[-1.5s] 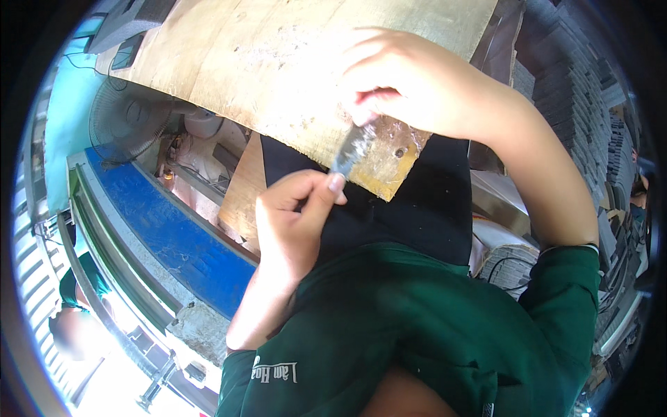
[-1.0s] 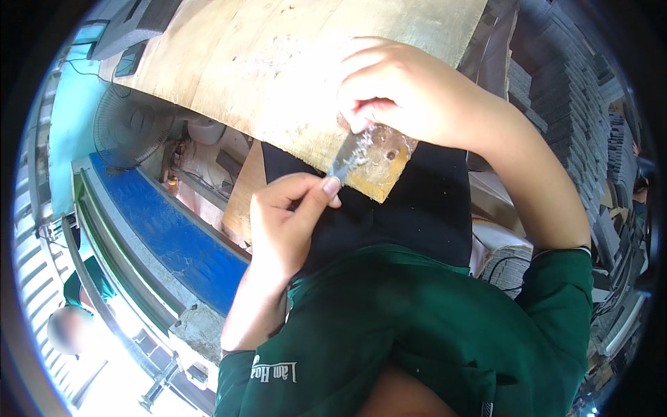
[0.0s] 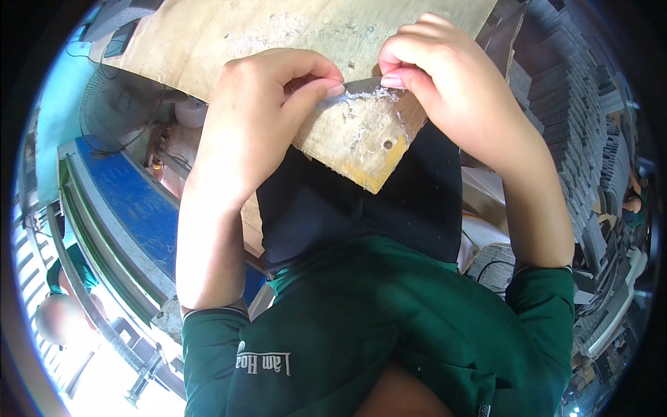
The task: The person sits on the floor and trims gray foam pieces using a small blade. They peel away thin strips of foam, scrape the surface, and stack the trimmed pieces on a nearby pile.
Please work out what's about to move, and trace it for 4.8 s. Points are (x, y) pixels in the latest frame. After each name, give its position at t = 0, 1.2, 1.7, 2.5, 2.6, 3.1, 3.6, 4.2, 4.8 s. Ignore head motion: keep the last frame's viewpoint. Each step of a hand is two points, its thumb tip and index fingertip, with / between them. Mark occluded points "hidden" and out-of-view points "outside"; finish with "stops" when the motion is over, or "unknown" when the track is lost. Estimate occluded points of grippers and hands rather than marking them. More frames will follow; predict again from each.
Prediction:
small metal blade: (362, 89) (357, 117) (356, 134) (409, 71) (450, 72) (501, 126) (545, 113) (589, 129) (603, 156)
left hand: (332, 90)/(326, 80) (322, 122)/(323, 113) (323, 140)/(322, 130) (298, 136)/(292, 93) (359, 186)/(342, 108) (297, 176)/(299, 153) (450, 287)/(465, 246) (444, 268)/(477, 221) (332, 65)/(265, 16)
right hand: (394, 72)/(397, 67) (397, 109)/(400, 103) (393, 126)/(395, 119) (469, 80)/(476, 77) (491, 96)/(496, 92) (520, 163)/(521, 156) (554, 154)/(554, 148) (586, 168)/(586, 160) (595, 189)/(591, 174)

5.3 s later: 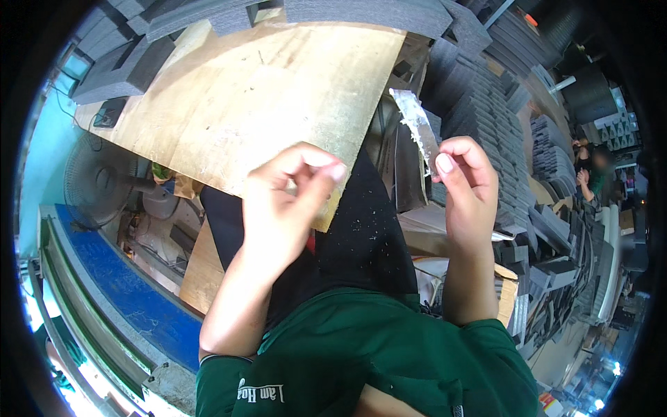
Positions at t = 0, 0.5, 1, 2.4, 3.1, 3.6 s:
small metal blade: (419, 130) (343, 155) (349, 148) (335, 164) (335, 174) (341, 174)
left hand: (341, 176)/(336, 178) (331, 159)/(328, 146) (320, 152)/(329, 147) (310, 159)/(323, 147) (318, 164)/(320, 116) (327, 177)/(337, 132)
right hand: (439, 158)/(436, 154) (373, 179)/(376, 174) (378, 175)/(378, 169) (356, 191)/(341, 196) (363, 199)/(344, 211) (367, 198)/(353, 215)

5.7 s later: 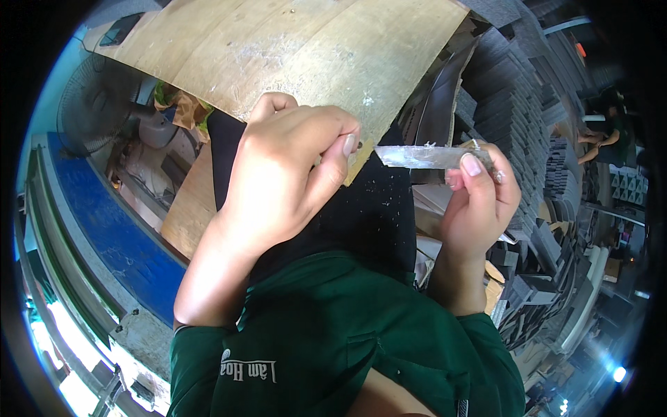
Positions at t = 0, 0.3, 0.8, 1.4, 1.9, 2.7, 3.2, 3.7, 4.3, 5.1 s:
small metal blade: (429, 157) (405, 144) (247, 197) (144, 386) (142, 369) stops
left hand: (345, 140)/(343, 144) (282, 115)/(281, 102) (210, 299)/(197, 289) (154, 396)/(155, 395) (131, 391)/(125, 386) (356, 274)/(383, 249) (313, 157)/(309, 128) (322, 162)/(326, 126) (310, 228)/(316, 191) (330, 103)/(324, 69)
right hand: (466, 157)/(454, 163) (445, 159)/(436, 158) (272, 193)/(283, 186) (261, 295)/(231, 274) (433, 142)/(416, 123) (371, 264)/(361, 244) (372, 173)/(374, 144) (353, 136)/(372, 107) (340, 239)/(345, 195) outside

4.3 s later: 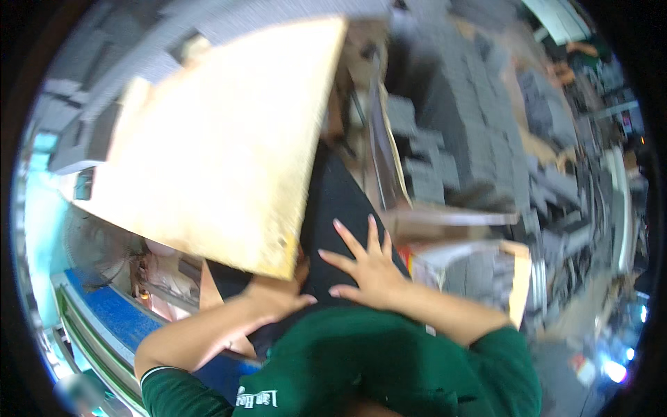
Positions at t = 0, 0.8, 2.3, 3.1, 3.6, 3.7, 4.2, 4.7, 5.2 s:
long gray foam strip: (200, 12) (200, 12) outside (124, 352) (145, 387) outside outside outside outside
left hand: (308, 294)/(302, 259) (276, 180)/(258, 152) unknown
right hand: (335, 295)/(324, 256) (249, 28)/outside (150, 416)/(84, 373) (127, 304)/(101, 304) (128, 345)/(112, 352) (134, 357)/(119, 363) (164, 390)/(141, 388) (157, 395)/(144, 386) outside

